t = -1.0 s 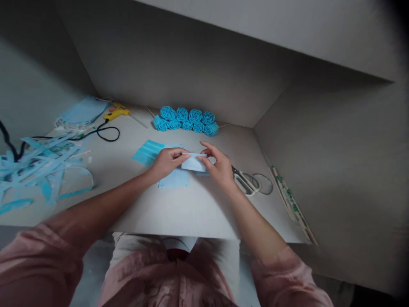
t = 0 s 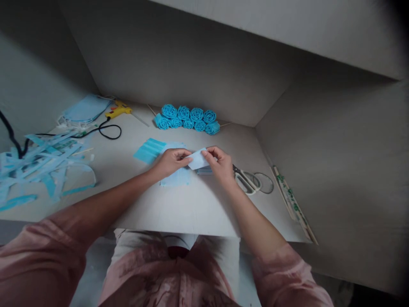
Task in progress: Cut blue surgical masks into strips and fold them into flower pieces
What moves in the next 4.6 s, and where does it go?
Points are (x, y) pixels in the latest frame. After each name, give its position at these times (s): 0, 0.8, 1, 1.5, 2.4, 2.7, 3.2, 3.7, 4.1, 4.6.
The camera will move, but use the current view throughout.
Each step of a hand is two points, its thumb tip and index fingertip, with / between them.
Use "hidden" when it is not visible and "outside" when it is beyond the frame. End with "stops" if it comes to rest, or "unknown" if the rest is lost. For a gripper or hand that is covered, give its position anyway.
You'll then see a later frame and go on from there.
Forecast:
folded light blue mask piece: (198, 159) (196, 153) (196, 154) (197, 157) (194, 166) (195, 166) (202, 161) (196, 161) (191, 154) (191, 151)
left hand: (194, 158)/(193, 158) (191, 150)/(187, 154) (190, 150)/(188, 152) (194, 153)/(190, 154) (195, 159)/(192, 161) (194, 159)/(192, 161) (194, 163)/(192, 164) (192, 158)/(190, 159) (190, 150)/(182, 150) (193, 154)/(189, 141)
right hand: (202, 152)/(203, 156) (197, 155)/(200, 157) (199, 155)/(202, 158) (193, 159)/(197, 149) (197, 155)/(197, 159) (198, 155)/(198, 159) (207, 149)/(207, 152) (191, 161)/(194, 148) (199, 158)/(198, 144) (199, 158)/(197, 141)

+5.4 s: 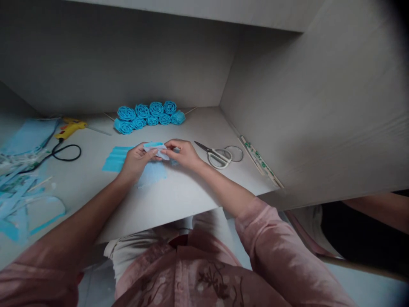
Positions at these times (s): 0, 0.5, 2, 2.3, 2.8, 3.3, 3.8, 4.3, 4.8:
folded light blue mask piece: (157, 151) (157, 151) (149, 145) (149, 146) (151, 146) (157, 153) (158, 152) (158, 155) (151, 154)
white-handled scissors: (213, 154) (213, 154) (183, 180) (174, 192) (173, 187) (172, 184) (173, 186) (175, 189) (171, 192)
left hand: (159, 150)/(157, 149) (160, 152)/(156, 149) (152, 144)/(152, 142) (152, 144)/(151, 144) (153, 145)/(153, 146) (160, 151)/(161, 152) stops
right hand: (161, 151)/(164, 152) (166, 145)/(166, 147) (194, 181)/(176, 170) (189, 186)/(166, 186) (180, 180)/(166, 185) (177, 178)/(165, 181) (178, 182)/(166, 182) (180, 182)/(168, 184) (176, 186)/(163, 188)

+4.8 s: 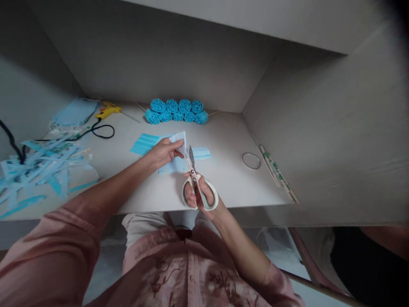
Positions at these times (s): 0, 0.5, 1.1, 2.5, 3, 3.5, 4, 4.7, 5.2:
folded light blue mask piece: (179, 143) (183, 148) (184, 152) (187, 152) (182, 150) (183, 150) (188, 143) (185, 149) (188, 151)
white-handled scissors: (196, 179) (198, 175) (199, 174) (198, 167) (239, 150) (246, 155) stops
left hand: (186, 142)/(186, 145) (189, 148)/(189, 150) (191, 150)/(188, 152) (194, 154)/(191, 156) (190, 148)/(186, 149) (191, 145)/(187, 148) (184, 138)/(183, 143) (182, 144)/(187, 144) (184, 138)/(187, 148)
right hand: (200, 176)/(186, 176) (199, 173)/(192, 160) (197, 170)/(196, 157) (198, 165)/(193, 154) (235, 156)/(234, 148) (188, 153)/(192, 151) (193, 141)/(199, 149) (206, 135)/(206, 134) (201, 145)/(192, 143)

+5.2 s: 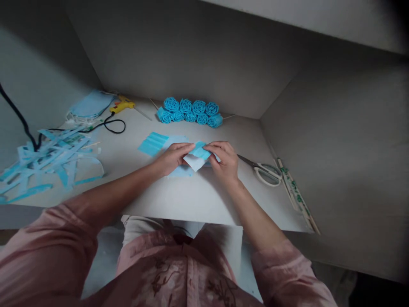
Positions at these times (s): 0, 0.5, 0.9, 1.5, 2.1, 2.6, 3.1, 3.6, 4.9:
folded light blue mask piece: (197, 157) (200, 156) (200, 153) (197, 155) (194, 154) (198, 153) (198, 156) (230, 140) (204, 158)
left hand: (194, 143)/(196, 154) (200, 154)/(196, 157) (194, 143)/(196, 154) (197, 150)/(194, 155) (194, 150)/(193, 136) (198, 153)/(197, 135) (197, 152)/(186, 158) (202, 169)/(208, 162) (200, 158)/(198, 144)
right hand: (211, 153)/(202, 149) (205, 151)/(203, 140) (218, 142)/(215, 141) (205, 153)/(202, 144) (199, 156)/(200, 138) (204, 150)/(204, 152) (201, 154)/(200, 152) (237, 134)/(237, 138) (206, 156)/(206, 156)

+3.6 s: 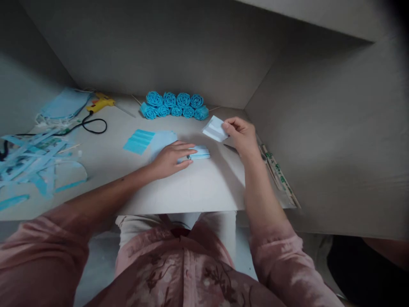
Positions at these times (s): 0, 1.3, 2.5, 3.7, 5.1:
folded light blue mask piece: (216, 130) (193, 150) (194, 150) (190, 147) (192, 152)
small stack of cut mask pieces: (199, 153) (199, 153) (198, 152) (195, 145) (197, 149)
left hand: (192, 161)/(197, 154) (189, 151)/(186, 137) (190, 154)/(190, 143) (195, 153)/(185, 151) (189, 149)/(185, 149)
right hand: (221, 123)/(222, 128) (194, 149)/(195, 148) (196, 154)/(193, 144) (195, 144)/(197, 146) (196, 146)/(195, 146)

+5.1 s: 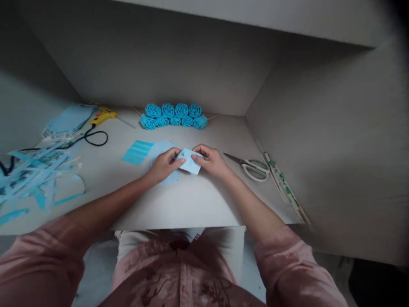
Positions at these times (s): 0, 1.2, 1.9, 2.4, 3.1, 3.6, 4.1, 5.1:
left hand: (186, 159)/(182, 158) (185, 157)/(183, 158) (186, 158)/(184, 154) (176, 154)/(178, 152) (182, 156)/(184, 147) (183, 155)/(187, 150) (179, 155)/(180, 153) (184, 160)/(183, 161)

